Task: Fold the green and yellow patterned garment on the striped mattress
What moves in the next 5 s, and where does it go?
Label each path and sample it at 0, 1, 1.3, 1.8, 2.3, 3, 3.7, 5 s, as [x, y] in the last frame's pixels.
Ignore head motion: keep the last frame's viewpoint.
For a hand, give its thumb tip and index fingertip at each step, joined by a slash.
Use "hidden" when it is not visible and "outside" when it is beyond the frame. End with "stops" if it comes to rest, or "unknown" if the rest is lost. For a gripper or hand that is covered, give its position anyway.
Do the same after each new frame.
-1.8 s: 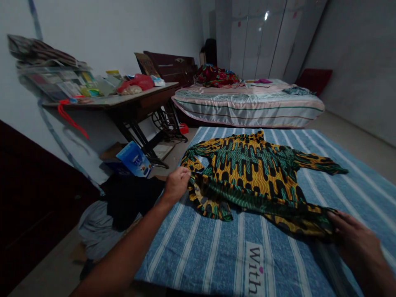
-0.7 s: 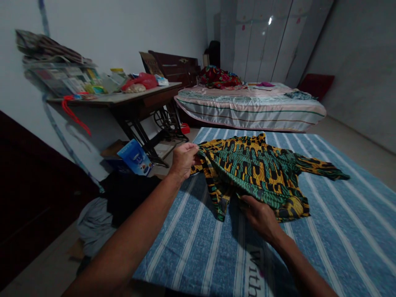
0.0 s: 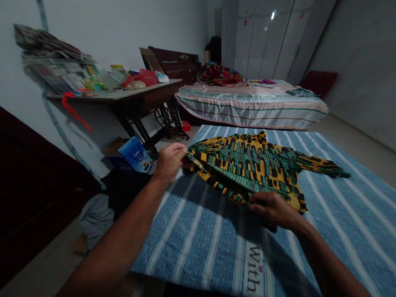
green and yellow patterned shirt: [252, 166] [247, 174] [248, 173] [248, 176] [249, 178] [251, 182] [247, 178] [251, 177]
left hand: [188, 151]/[186, 152] [176, 206]/[176, 205] [174, 202]/[175, 198] [175, 205]/[174, 197] [176, 209]/[173, 206] [174, 212]/[172, 207] [170, 214]/[172, 212] [244, 236]/[245, 229]
right hand: [248, 208]/[246, 212] [278, 205]/[277, 207] [304, 202]/[310, 203] [305, 201]/[306, 199] [299, 220]/[298, 214] [233, 240]/[230, 245] [237, 249]/[234, 252] [333, 207]/[330, 205]

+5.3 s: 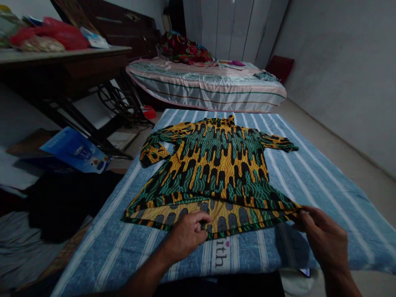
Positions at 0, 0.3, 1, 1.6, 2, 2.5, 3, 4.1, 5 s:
left hand: [203, 235]/[212, 223] [201, 237]/[210, 232] [195, 225]/[199, 226] [181, 200]/[184, 201] [181, 200]/[185, 201] [181, 194]/[185, 196] [177, 198]/[186, 192] [164, 230]/[169, 232] [247, 242]/[247, 243]
right hand: [298, 210]/[297, 207] [292, 221]/[293, 214] [291, 221]/[288, 213] [288, 219]/[283, 214] [286, 217]/[284, 217] [284, 213]/[284, 216] [284, 212]/[284, 215] [301, 235]/[300, 229] [298, 208]/[299, 204]

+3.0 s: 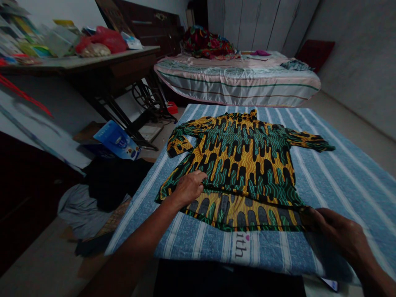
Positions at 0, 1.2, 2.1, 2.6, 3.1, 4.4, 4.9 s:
green and yellow patterned shirt: [243, 159] [243, 163] [240, 161] [240, 159] [240, 161] [241, 167] [240, 166]
left hand: [199, 185]/[206, 181] [188, 212]/[192, 214] [267, 236]/[267, 238] [275, 237]/[274, 241] [271, 247]/[269, 251] [170, 202]/[175, 203] [167, 202]/[171, 205]
right hand: [311, 213]/[310, 217] [331, 240]/[329, 234] [331, 211]/[333, 207] [345, 221]/[345, 216] [339, 250]/[332, 243] unknown

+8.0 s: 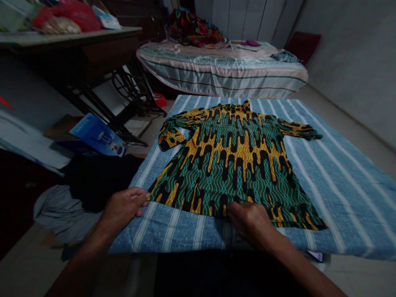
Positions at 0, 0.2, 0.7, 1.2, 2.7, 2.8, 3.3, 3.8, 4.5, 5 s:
right hand: [233, 213]/[232, 217] [244, 216]/[242, 218] [246, 223]/[243, 224] [233, 222]/[230, 221] [227, 224]/[226, 228] [227, 224]/[225, 227] [284, 222]/[276, 218] [292, 225]/[286, 227] [281, 223]/[273, 219] [285, 231]/[277, 232]

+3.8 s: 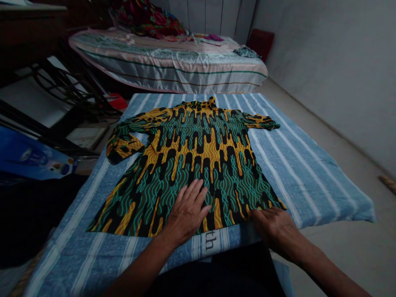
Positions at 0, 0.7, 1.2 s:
right hand: [260, 219]/[255, 223] [252, 219]/[243, 218] [255, 227]/[247, 230]

